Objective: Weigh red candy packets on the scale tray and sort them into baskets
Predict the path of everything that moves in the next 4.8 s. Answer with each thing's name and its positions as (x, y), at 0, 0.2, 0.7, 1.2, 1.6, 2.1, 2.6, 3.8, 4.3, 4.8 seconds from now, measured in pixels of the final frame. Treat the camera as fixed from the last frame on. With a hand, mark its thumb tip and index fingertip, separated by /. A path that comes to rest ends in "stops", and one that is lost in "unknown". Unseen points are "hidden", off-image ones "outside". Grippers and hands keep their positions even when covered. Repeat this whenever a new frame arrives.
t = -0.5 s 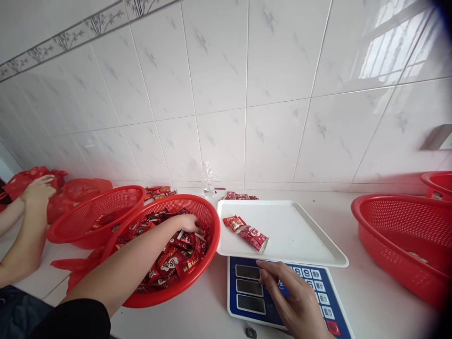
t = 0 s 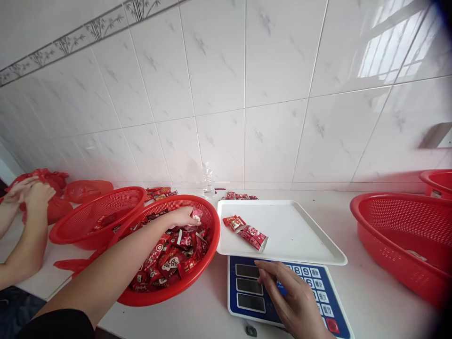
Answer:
dark red candy packet with white label: (196, 216) (205, 203) (229, 233) stops
red patterned candy packet: hidden hidden hidden hidden hidden (209, 210) (260, 248) (250, 236) stops
left hand: (204, 224)/(205, 219) (214, 209)/(213, 205) (207, 245)/(210, 233) (203, 224)/(205, 223) (203, 226)/(198, 227) (212, 205)/(211, 197) (263, 238)/(254, 216) (270, 223)/(259, 223) (260, 227)/(249, 210) (258, 216)/(250, 206)
right hand: (264, 273)/(254, 266) (263, 273)/(254, 266) (263, 274)/(253, 267) (262, 274)/(253, 267) (262, 273)/(253, 266) (262, 273)/(252, 268) (264, 272)/(252, 266) (276, 263)/(268, 253) stops

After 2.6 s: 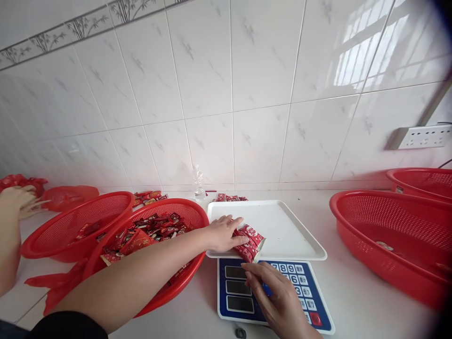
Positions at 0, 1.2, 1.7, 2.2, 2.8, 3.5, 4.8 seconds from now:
red candy packet with white edges: (251, 238) (251, 238) (251, 238) (251, 238) (251, 219) (246, 214) (151, 197)
red patterned candy packet: (245, 250) (236, 238) (236, 238) (236, 238) (244, 233) (239, 216) hidden
left hand: (250, 239)/(243, 217) (257, 224)/(247, 224) (249, 228)/(238, 211) (246, 218)/(239, 207) (253, 232)/(248, 219) (240, 223)/(240, 221) (153, 201)/(153, 196)
right hand: (251, 273)/(240, 268) (262, 263)/(254, 253) (262, 263)/(253, 255) (262, 264)/(253, 254) (260, 265)/(251, 255) (260, 266)/(252, 260) (252, 269)/(245, 263)

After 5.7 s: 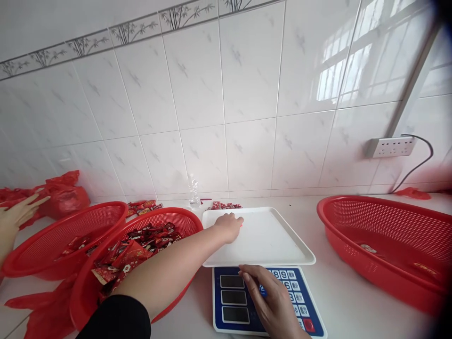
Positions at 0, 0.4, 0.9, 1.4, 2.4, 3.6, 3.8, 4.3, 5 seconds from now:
handful of red candy packets: hidden hidden hidden hidden (180, 231) (231, 234) stops
left hand: (237, 228)/(240, 225) (209, 237)/(220, 238) (126, 208)/(126, 202) (193, 251)/(188, 253) (186, 233)/(188, 232) (201, 229)/(204, 225) (189, 241)/(191, 237) (185, 253)/(193, 252) (193, 257)/(191, 240)

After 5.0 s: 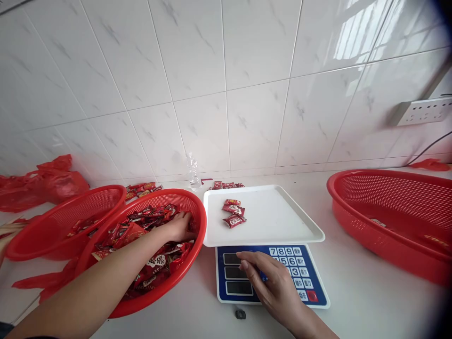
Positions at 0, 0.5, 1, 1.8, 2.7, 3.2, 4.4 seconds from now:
handful of red candy packets: (234, 213) (234, 213) (234, 213) (234, 213) (234, 213) (234, 213) (220, 213)
bright red candy packet: hidden (190, 226) (179, 215) (218, 213) (224, 226) (221, 222) (221, 222)
left hand: (194, 236)/(193, 220) (191, 237)/(193, 231) (186, 199)/(183, 203) (226, 198)/(226, 199) (243, 219)/(241, 200) (233, 205)/(232, 193) (230, 297)/(233, 296)
right hand: (246, 262)/(236, 257) (246, 259)/(237, 255) (245, 257)/(237, 254) (245, 259)/(236, 255) (245, 259)/(235, 255) (245, 260)/(235, 256) (220, 210)/(217, 205)

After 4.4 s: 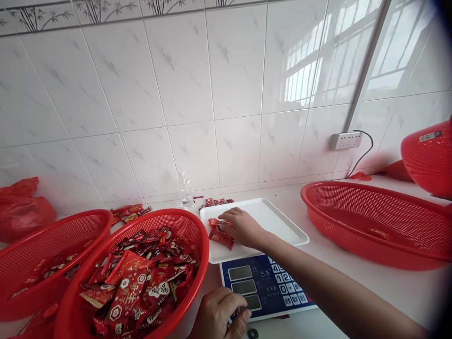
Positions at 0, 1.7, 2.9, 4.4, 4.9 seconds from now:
handful of red candy packets: (222, 229) (233, 227) (233, 227) (236, 203) (341, 191)
bright red candy packet: (222, 238) (222, 238) (222, 238) (248, 218) (358, 213)
left hand: (246, 312)/(246, 312) (238, 296)/(239, 302) (229, 285)/(228, 278) unknown
right hand: (222, 225)/(217, 221) (305, 250)/(297, 249) (309, 248)/(302, 242) (231, 198)/(232, 199) (332, 183)/(333, 185)

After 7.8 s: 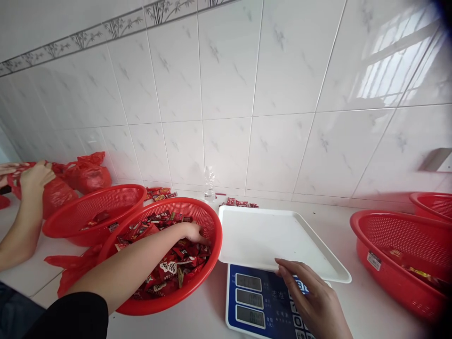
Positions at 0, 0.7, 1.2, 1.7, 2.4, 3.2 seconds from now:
handful of red and orange candy packets: (203, 234) (213, 210) (241, 239) stops
left hand: (210, 247)/(202, 239) (221, 210)/(217, 203) (249, 226)/(246, 218) (223, 209)/(223, 208) (204, 241)/(201, 235) (191, 239)/(190, 232)

